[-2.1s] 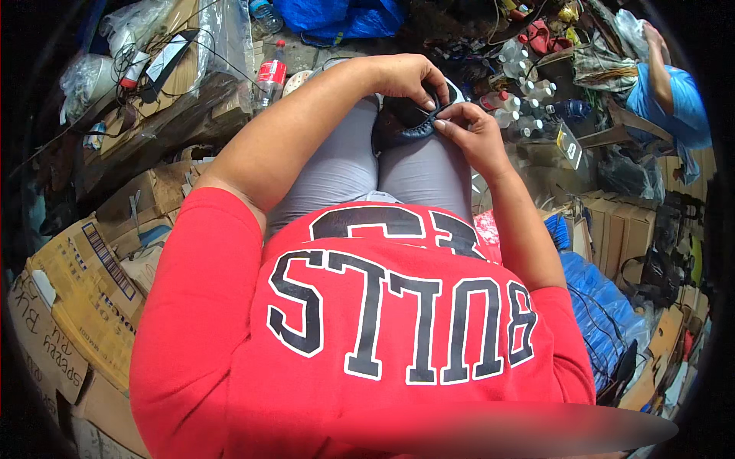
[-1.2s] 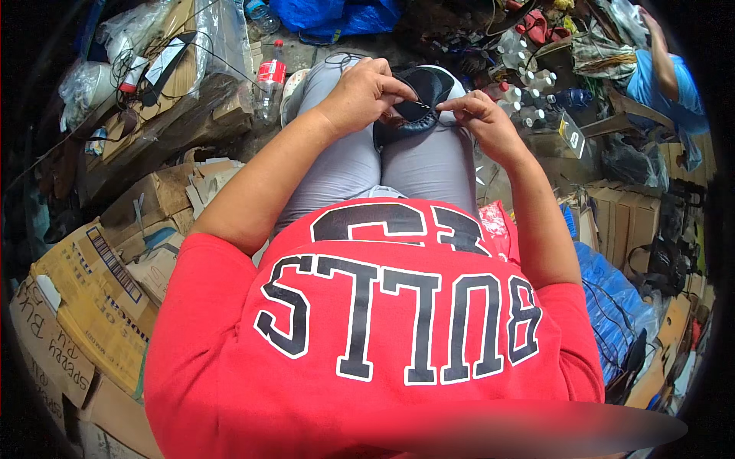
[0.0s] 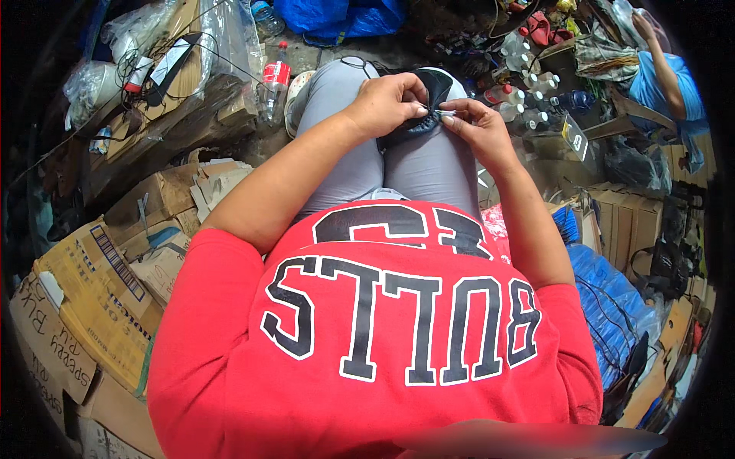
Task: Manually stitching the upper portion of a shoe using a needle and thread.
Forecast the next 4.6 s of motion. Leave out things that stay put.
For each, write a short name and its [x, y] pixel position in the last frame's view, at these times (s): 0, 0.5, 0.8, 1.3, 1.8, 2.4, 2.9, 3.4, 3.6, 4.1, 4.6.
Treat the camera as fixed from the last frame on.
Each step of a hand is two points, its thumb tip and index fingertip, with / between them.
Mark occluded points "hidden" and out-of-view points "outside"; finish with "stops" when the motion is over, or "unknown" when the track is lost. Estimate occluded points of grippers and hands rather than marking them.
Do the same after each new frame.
black leather shoe upper: [423, 108] [425, 105] [421, 107] [412, 109] [398, 109] [398, 109] [398, 109] [398, 109] [398, 109] [396, 119] [399, 119]
long black thread: [358, 65] [381, 65] [452, 136] [446, 132] [439, 125] [434, 117] [359, 95] [346, 100] [339, 113] [351, 115] [349, 116]
metal sewing needle: [435, 111] [459, 117] hidden hidden hidden hidden hidden hidden hidden [454, 105] [425, 113]
left hand: [419, 112]/[422, 105] [409, 105]/[412, 102] [412, 107]/[414, 102] [404, 113]/[405, 108] [288, 65]/[304, 63] [267, 126]/[256, 113] [295, 98]/[305, 75] [202, 106]/[204, 113] [213, 91]/[200, 78] [422, 109]/[417, 91] [413, 112]/[425, 103]
right hand: [443, 120]/[439, 109] [453, 122]/[457, 121] [493, 114]/[494, 114] [449, 120]/[447, 115] [515, 65]/[499, 64] [503, 144]/[497, 127] [504, 145]/[507, 120] [534, 143]/[535, 145] [540, 146]/[537, 142] [449, 111]/[445, 104] [442, 125]/[433, 116]

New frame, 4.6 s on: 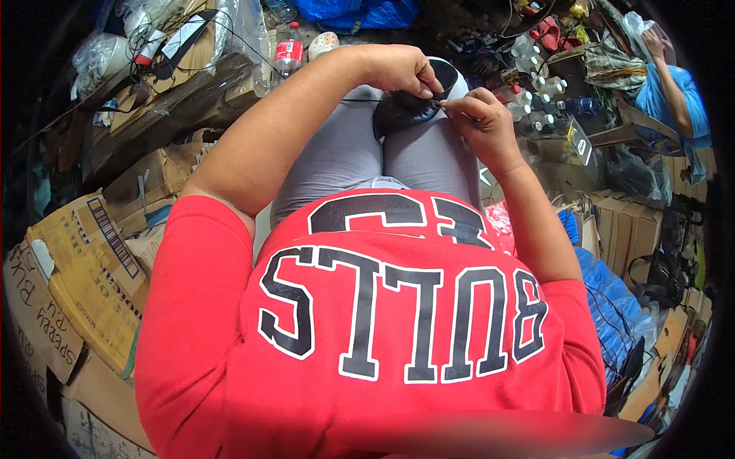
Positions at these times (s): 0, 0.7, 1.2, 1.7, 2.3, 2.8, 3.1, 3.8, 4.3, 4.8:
black leather shoe upper: [411, 106] [412, 92] [412, 92] [412, 92] [413, 101] [412, 101] [413, 101] [413, 100] [416, 100] [418, 91]
long black thread: [361, 100] [373, 92] [416, 88] [361, 87] [366, 99] [356, 103] [357, 102] stops
metal sewing needle: [438, 102] [414, 95] hidden hidden [481, 106] [443, 99] [442, 101] [447, 98] [443, 97] [437, 98]
left hand: [425, 100]/[438, 93] [356, 93]/[358, 80] [360, 17]/[360, 36] [325, 27]/[320, 7] [442, 91]/[440, 75] [429, 90]/[447, 82] [428, 89]/[446, 84] [440, 91]/[451, 85] [435, 94]/[449, 86] [398, 75]/[404, 56]
right hand: [454, 115]/[445, 106] [454, 112]/[453, 108] [515, 78]/[510, 106] [510, 118]/[509, 105] [490, 116]/[488, 112] [458, 108]/[454, 100] [458, 108]/[453, 100] [461, 109]/[456, 98] [459, 111]/[449, 101] [450, 93]/[452, 79]

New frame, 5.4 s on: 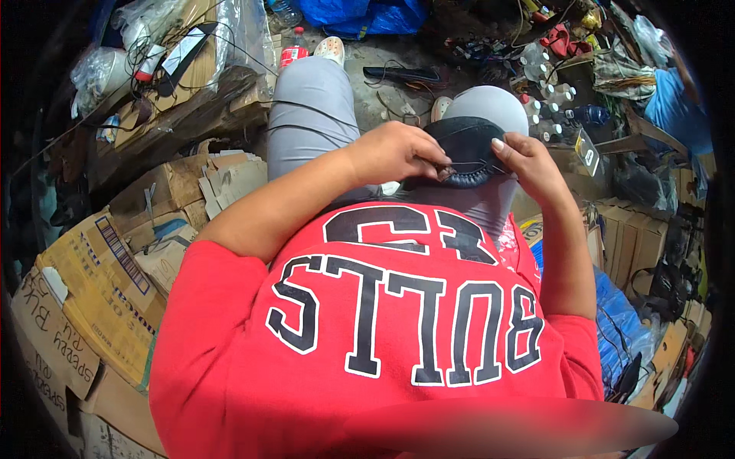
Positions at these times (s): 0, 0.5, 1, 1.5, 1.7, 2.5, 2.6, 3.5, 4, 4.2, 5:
black leather shoe upper: [464, 151] [433, 125] [434, 126] [436, 125] [436, 125] [436, 125] [436, 124] [436, 129] [428, 130] stops
long black thread: [316, 120] [377, 87] [353, 82] [344, 85] [343, 85] [355, 77] [354, 76] [467, 149] [363, 81] [404, 123] [377, 105]
metal sewing needle: [462, 164] [445, 145] [427, 127] [441, 125] [442, 125] [434, 122] [436, 121] hidden hidden hidden hidden
left hand: [430, 171]/[442, 160] [301, 81]/[329, 62] [409, 136]/[415, 128] [415, 121]/[429, 117] [415, 120]/[428, 116] [420, 131]/[434, 119] [424, 128]/[433, 120] [432, 123]/[434, 121] [424, 126]/[426, 121] [355, 122]/[356, 119] [76, 102]/[72, 104]
right hand: [491, 141]/[498, 156] [459, 124]/[471, 116] [470, 148]/[462, 138] [474, 135]/[460, 128] [473, 134]/[460, 128] [463, 138]/[456, 122] [459, 136]/[454, 121] [503, 132]/[504, 134] [473, 132]/[468, 131] [508, 140]/[508, 139] [625, 236]/[628, 234]

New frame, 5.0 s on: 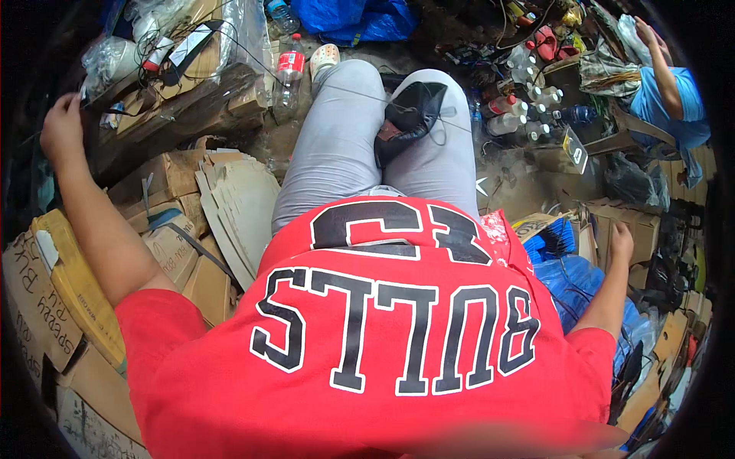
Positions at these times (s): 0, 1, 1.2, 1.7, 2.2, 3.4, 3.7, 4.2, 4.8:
black leather shoe upper: [412, 116] [412, 116] [411, 123] [411, 124] [408, 131] [412, 118] [412, 118] [412, 118] [414, 126]
long black thread: [365, 95] [444, 123] [453, 127] [458, 134] hidden [453, 131] [454, 107] [452, 130] [329, 90]
metal sewing needle: hidden hidden hidden [439, 123] hidden [443, 108] hidden hidden hidden
left hand: [82, 90]/[77, 92] [370, 92]/[375, 62] [422, 111]/[432, 87] [425, 121]/[430, 111] [415, 118]/[437, 111] [370, 38]/[405, 60] [369, 34]/[398, 58] [340, 42]/[343, 63] [442, 116]/[438, 97]
right hand: [612, 224]/[615, 221] [491, 129]/[484, 115] [461, 115]/[457, 109] [451, 130]/[445, 123] [454, 123]/[444, 123] [462, 123]/[462, 119] [502, 86]/[488, 89] [522, 124]/[512, 140] [448, 135]/[460, 141]

